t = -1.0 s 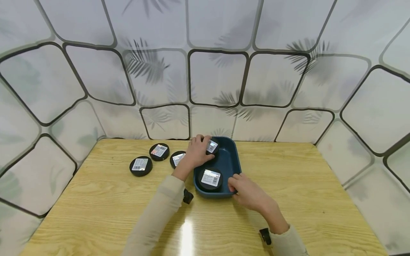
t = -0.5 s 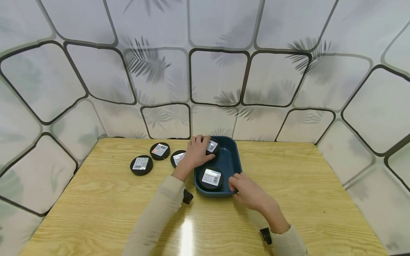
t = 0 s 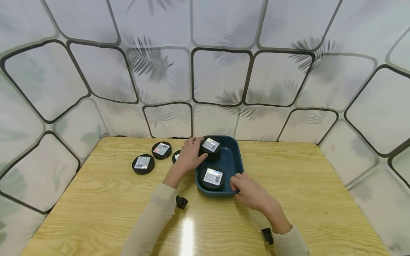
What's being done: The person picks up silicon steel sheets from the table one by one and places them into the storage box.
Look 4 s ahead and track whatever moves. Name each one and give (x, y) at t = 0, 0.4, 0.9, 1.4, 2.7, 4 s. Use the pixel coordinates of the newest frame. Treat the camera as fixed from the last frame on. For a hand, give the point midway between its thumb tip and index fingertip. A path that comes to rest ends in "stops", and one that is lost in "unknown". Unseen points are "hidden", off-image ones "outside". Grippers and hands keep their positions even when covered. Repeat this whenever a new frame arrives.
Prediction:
left hand: (205, 145) (190, 148) (164, 149) (153, 155) (150, 158) (146, 162)

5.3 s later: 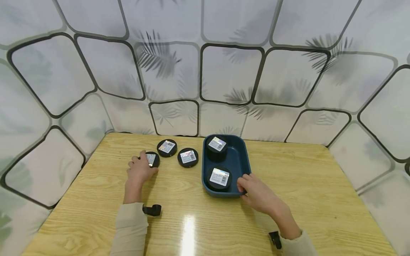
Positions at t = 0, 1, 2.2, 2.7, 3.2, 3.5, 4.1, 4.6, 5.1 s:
black round disc with white label: (150, 160) hidden (151, 162) (152, 162) (152, 162) (152, 161) (153, 157) (154, 154) (159, 150)

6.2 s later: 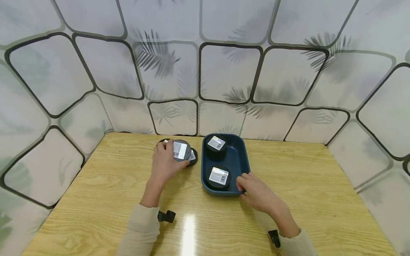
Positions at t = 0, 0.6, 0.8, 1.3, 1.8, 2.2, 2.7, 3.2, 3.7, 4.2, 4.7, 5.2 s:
black round disc with white label: (180, 150) (190, 151) (196, 149) (212, 146) (226, 149) (232, 153) (234, 157) (233, 162) (233, 165) stops
left hand: (181, 151) (191, 151) (197, 150) (213, 146) (227, 149) (233, 153) (236, 158) (236, 161) (236, 165) stops

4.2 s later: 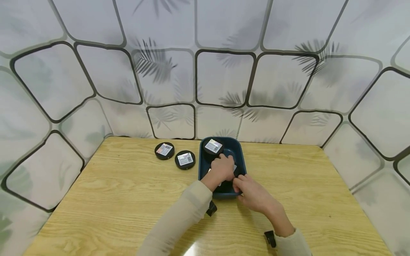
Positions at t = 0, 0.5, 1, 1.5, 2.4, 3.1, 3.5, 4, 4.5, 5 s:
left hand: (232, 168) (232, 169) (231, 169) (231, 167) (228, 163) (204, 152) (185, 152) (183, 155) (184, 158) (184, 159)

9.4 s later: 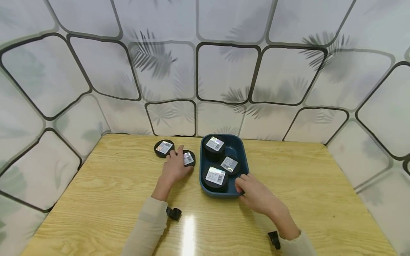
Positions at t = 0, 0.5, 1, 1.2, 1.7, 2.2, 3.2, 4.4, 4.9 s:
black round disc with white label: (186, 159) (186, 160) (186, 160) (185, 160) (185, 161) (183, 158) (182, 153) (188, 151) (193, 153)
left hand: (187, 156) (187, 157) (186, 157) (186, 157) (186, 156) (185, 154) (183, 149) (189, 148) (195, 149)

